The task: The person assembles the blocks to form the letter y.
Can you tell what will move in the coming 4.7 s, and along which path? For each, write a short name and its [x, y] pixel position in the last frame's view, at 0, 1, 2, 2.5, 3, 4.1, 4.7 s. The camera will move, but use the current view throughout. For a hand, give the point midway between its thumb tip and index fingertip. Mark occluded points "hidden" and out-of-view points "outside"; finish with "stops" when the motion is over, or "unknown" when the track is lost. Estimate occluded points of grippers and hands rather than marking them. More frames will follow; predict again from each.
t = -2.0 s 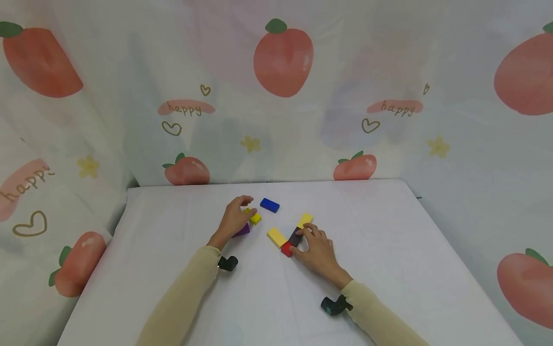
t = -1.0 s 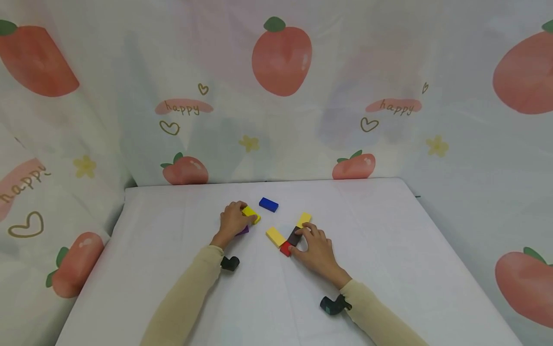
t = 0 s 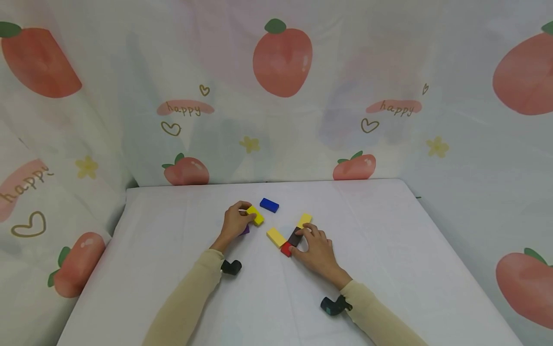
bright yellow block: [256, 215] [263, 219] [263, 221] stops
left hand: [264, 210] [271, 214] [272, 216] [272, 217] [272, 218] [274, 204] [277, 203]

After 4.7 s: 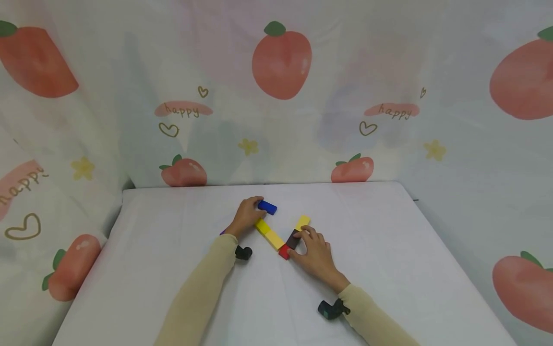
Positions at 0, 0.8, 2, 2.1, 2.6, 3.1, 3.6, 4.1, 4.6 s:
blue block: [267, 207] [267, 209] [261, 208] [261, 209] [261, 215] [260, 225] [261, 239] [265, 247] [268, 255]
left hand: [275, 205] [278, 208] [273, 209] [273, 209] [274, 215] [272, 226] [273, 239] [276, 248] [280, 257]

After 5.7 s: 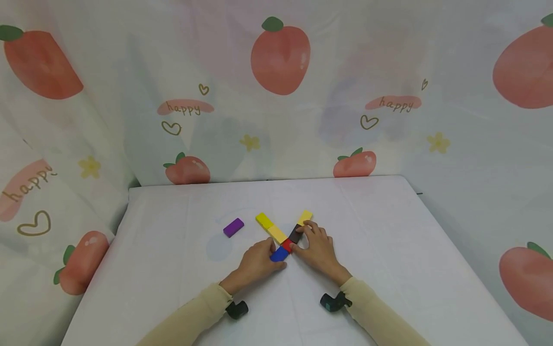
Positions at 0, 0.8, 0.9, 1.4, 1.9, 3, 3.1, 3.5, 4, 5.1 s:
left hand: [290, 259] [286, 259] [286, 259] [288, 260] [283, 251] [253, 225] [251, 224] [248, 222] stops

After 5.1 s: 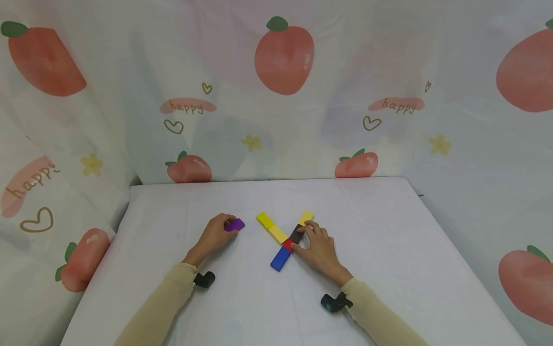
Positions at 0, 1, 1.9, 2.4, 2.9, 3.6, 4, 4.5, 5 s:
purple block: [235, 226] [236, 228] [237, 229] [240, 232] [243, 239] [248, 247] [251, 251] [256, 258] [259, 266]
left hand: [248, 224] [249, 227] [251, 227] [253, 231] [257, 236] [262, 244] [265, 249] [269, 256] [272, 265]

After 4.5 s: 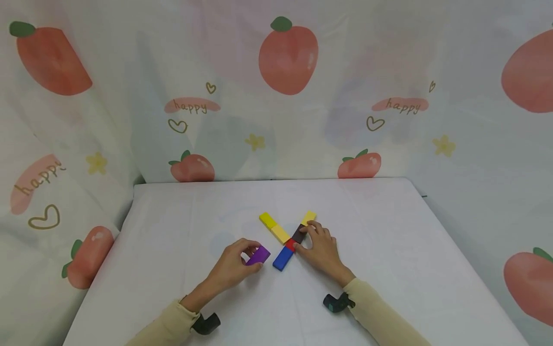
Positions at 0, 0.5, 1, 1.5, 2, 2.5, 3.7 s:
purple block: [258, 257] [261, 265] [264, 268] [267, 272] [268, 273] stops
left hand: [272, 255] [274, 264] [277, 268] [279, 273] [281, 273] [283, 272] [283, 268]

